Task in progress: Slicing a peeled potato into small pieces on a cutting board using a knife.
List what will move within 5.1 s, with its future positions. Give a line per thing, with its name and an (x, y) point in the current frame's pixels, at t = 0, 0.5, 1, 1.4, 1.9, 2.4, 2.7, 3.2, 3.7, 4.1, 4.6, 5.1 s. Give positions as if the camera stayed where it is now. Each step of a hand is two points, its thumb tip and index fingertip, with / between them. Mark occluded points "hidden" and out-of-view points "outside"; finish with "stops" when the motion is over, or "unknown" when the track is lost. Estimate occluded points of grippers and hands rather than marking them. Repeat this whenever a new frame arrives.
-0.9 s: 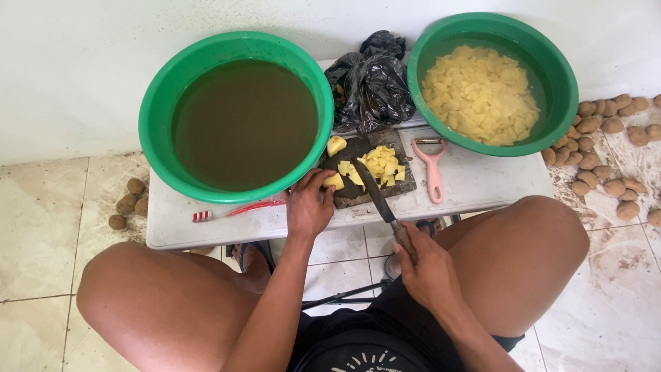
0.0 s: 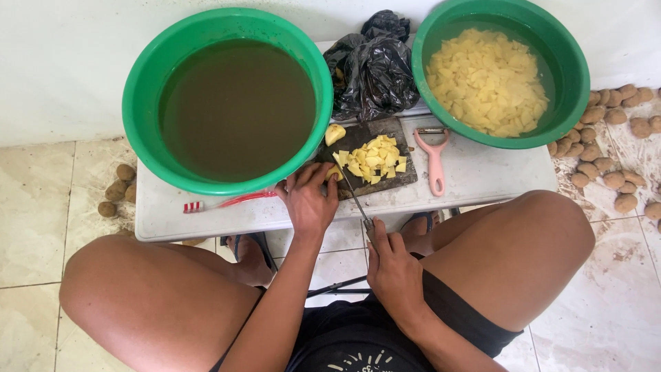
kitchen knife: (360, 210) (363, 210) (361, 209) (357, 204) (380, 210) (414, 210) (416, 211) (431, 212) (368, 211) (372, 208) (365, 210) (366, 208)
peeled potato chunk: (334, 174) (335, 173) (335, 172) (335, 171) (335, 173) (344, 158) hidden hidden hidden hidden hidden hidden
left hand: (333, 175)/(332, 167) (332, 177)/(333, 167) (332, 176)/(332, 167) (332, 176)/(332, 167) (333, 180)/(336, 163) (365, 174)/(364, 157) (383, 185)/(387, 182) (346, 167)/(352, 150) (331, 175)/(331, 167) stops
right hand: (373, 247)/(376, 219) (373, 244)/(378, 215) (371, 246)/(376, 218) (368, 237)/(370, 210) (401, 246)/(395, 220) (443, 242)/(429, 218) (442, 244)/(429, 217) (452, 248)/(451, 216) (378, 246)/(383, 216) (382, 244)/(387, 215) (375, 245)/(379, 215) (376, 243)/(380, 215)

